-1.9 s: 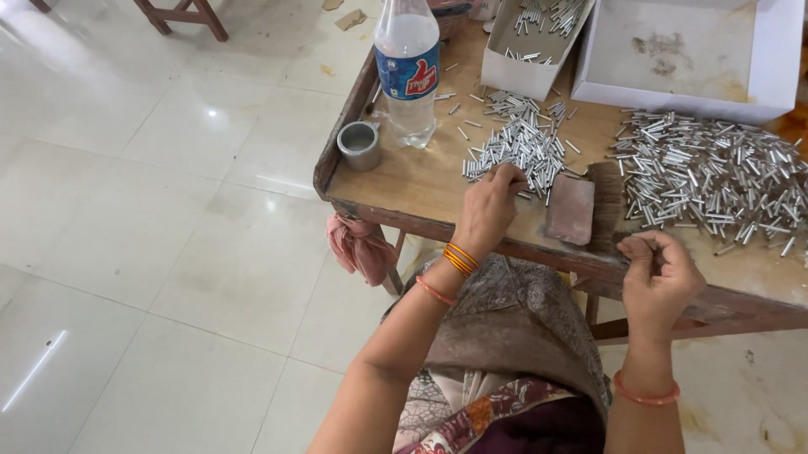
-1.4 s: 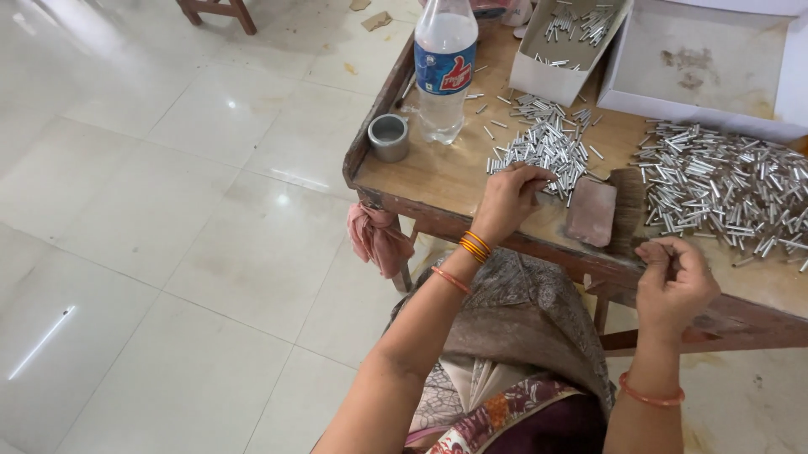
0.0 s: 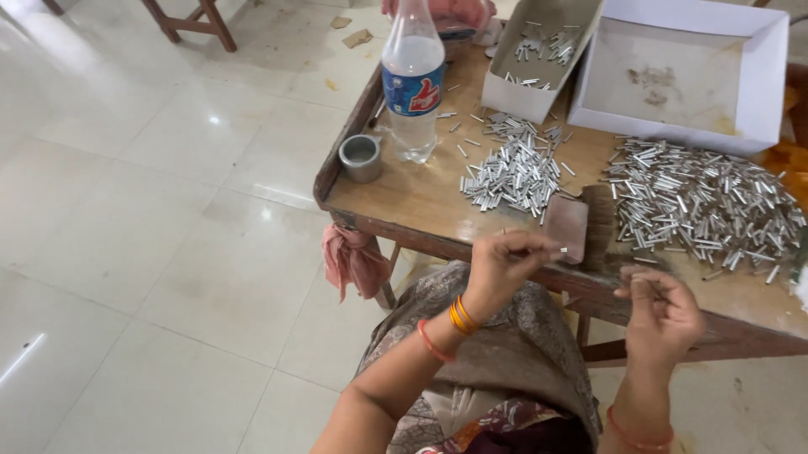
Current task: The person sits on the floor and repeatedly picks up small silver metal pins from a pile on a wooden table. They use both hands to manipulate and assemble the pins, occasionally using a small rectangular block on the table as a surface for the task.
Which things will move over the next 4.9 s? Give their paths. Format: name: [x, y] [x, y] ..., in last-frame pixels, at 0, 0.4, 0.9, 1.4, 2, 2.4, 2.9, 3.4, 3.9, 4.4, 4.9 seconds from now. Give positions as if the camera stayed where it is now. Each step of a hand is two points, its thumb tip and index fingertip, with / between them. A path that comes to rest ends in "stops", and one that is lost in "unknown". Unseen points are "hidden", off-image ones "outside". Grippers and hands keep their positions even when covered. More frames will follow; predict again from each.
small silver metal pin: [559, 250] [592, 327] [599, 331] [581, 323] [573, 319] [567, 318] [597, 300] hidden hidden hidden hidden
left hand: [553, 254]/[558, 247] [583, 329]/[573, 293] [588, 334]/[561, 287] [566, 319]/[544, 287] [560, 317]/[533, 280] [563, 317]/[535, 278] [560, 299]/[548, 274] [606, 289]/[609, 232] [609, 285]/[592, 224] [610, 287]/[592, 218] [608, 287]/[593, 217]
right hand: [637, 278]/[636, 276] [620, 334]/[616, 329] [612, 335]/[612, 333] [593, 334]/[610, 304] [582, 337]/[597, 299] [573, 329]/[578, 316] [608, 313]/[608, 302] [647, 292]/[660, 257] [604, 194]/[602, 198] [641, 229]/[639, 203] [666, 254]/[668, 216]

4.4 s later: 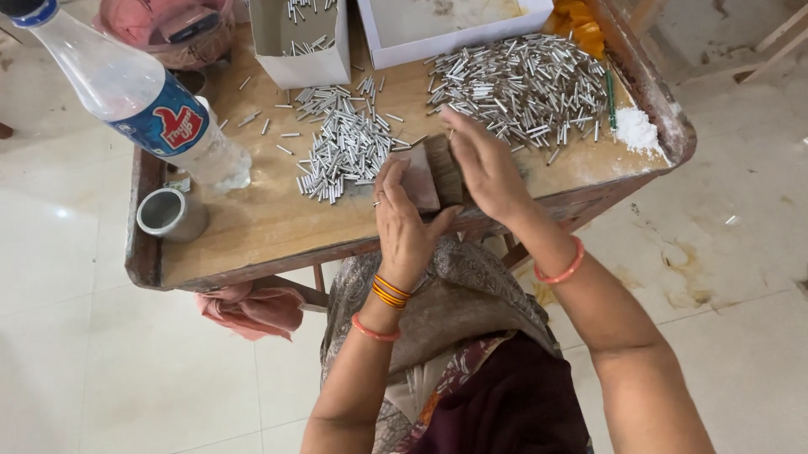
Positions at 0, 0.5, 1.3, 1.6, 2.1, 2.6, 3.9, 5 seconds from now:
left hand: [458, 208]/[402, 159] [457, 208]/[403, 157] [445, 215]/[396, 163] [445, 210]/[397, 163] [446, 214]/[398, 168] [439, 212]/[437, 180] [447, 199]/[443, 184] [465, 242]/[439, 204]
right hand: [447, 146]/[438, 119] [476, 157]/[467, 117] [451, 204]/[447, 172] [483, 181]/[471, 140] [502, 179]/[483, 123] [459, 209]/[452, 188] [456, 201]/[457, 186] [474, 246]/[473, 236]

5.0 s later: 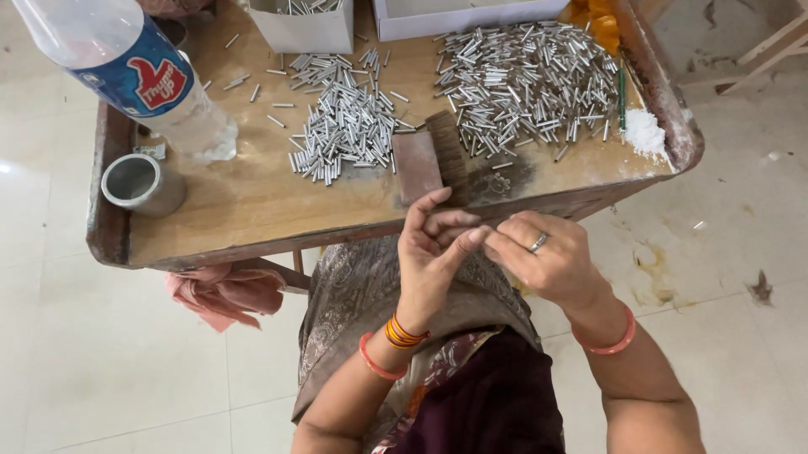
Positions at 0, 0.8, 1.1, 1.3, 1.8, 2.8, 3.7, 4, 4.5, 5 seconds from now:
small silver metal pin: hidden hidden hidden [402, 188] [461, 242] [443, 250] [446, 247] [442, 248] [439, 257] hidden
left hand: [476, 237]/[450, 194] [388, 193]/[385, 178] [379, 171]/[371, 168] [395, 199]/[394, 193] [454, 247]/[413, 213] [430, 250]/[388, 230] [431, 254]/[385, 233] [429, 251]/[388, 230] [434, 257]/[391, 229] [450, 220]/[417, 180]
right hand: [486, 243]/[488, 232] [501, 192]/[500, 191] [501, 181]/[501, 179] [487, 205]/[486, 200] [473, 238]/[471, 234] [452, 257]/[452, 241] [451, 259]/[452, 246] [455, 265]/[461, 221] [445, 267]/[445, 253] [489, 186]/[501, 158]

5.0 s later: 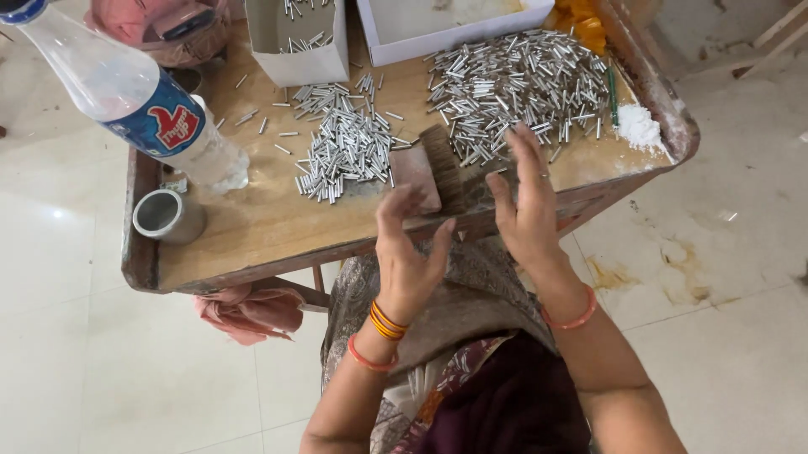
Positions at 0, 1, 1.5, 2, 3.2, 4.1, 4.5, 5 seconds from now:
left hand: [445, 221]/[408, 186] [451, 186]/[448, 166] [453, 203]/[442, 160] [447, 223]/[440, 197] [354, 183]/[345, 182] [451, 251]/[415, 222] [440, 248]/[398, 234] [432, 251]/[386, 232]
right hand: [482, 186]/[491, 158] [461, 187]/[461, 175] [495, 184]/[498, 175] [492, 207]/[496, 200] [497, 181]/[496, 179] [472, 239]/[470, 234] [464, 242]/[466, 233] [451, 253]/[449, 242]

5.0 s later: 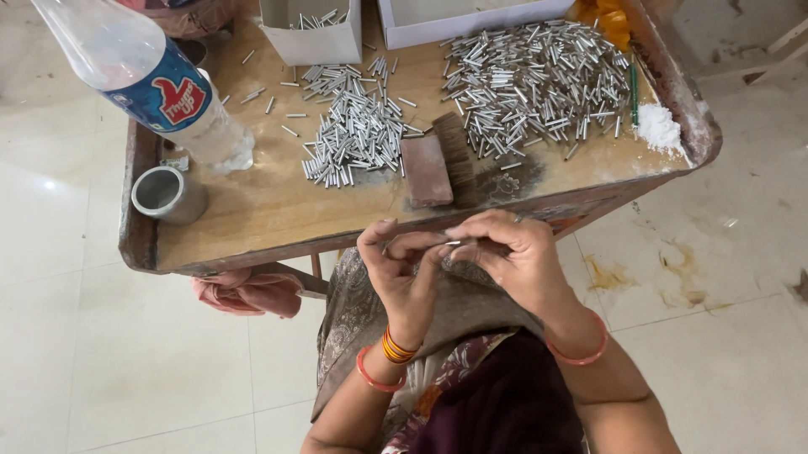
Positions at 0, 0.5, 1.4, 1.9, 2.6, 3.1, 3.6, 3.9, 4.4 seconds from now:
left hand: [440, 246]/[395, 224] [439, 248]/[395, 224] [466, 196]/[435, 145] [463, 186]/[460, 160] [474, 199]/[464, 154] [472, 227]/[460, 196] [458, 236]/[439, 205] [432, 233]/[425, 215] [357, 183]/[350, 184]
right hand: [460, 248]/[460, 237] [458, 252]/[457, 237] [512, 162]/[512, 115] [475, 180]/[472, 167] [516, 195]/[517, 177] [509, 215]/[514, 207] [472, 255]/[476, 233] [489, 220]/[486, 217] [505, 179]/[505, 177]

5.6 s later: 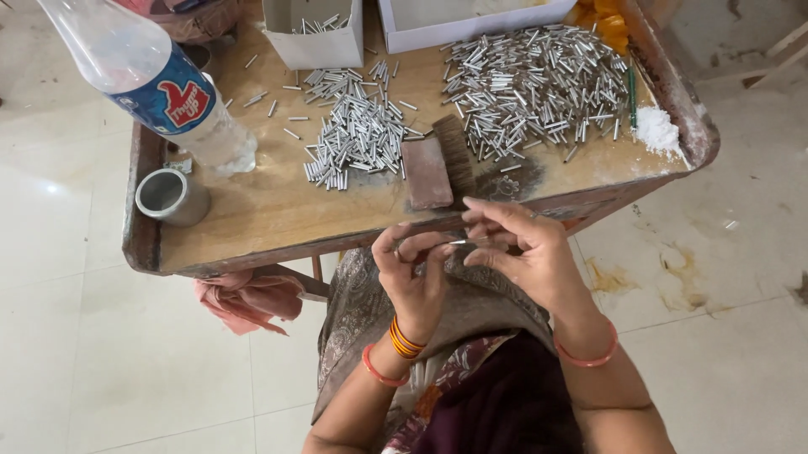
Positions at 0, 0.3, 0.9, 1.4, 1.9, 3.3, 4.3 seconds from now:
left hand: [443, 244]/[406, 227] [441, 247]/[397, 226] [440, 254]/[392, 227] [445, 249]/[410, 220] [467, 202]/[442, 151] [469, 196]/[456, 153] [451, 237]/[436, 210]
right hand: [471, 249]/[471, 222] [461, 253]/[460, 238] [460, 260]/[458, 244] [468, 251]/[461, 230] [515, 168]/[507, 130] [509, 201]/[511, 178] [466, 244]/[465, 232]

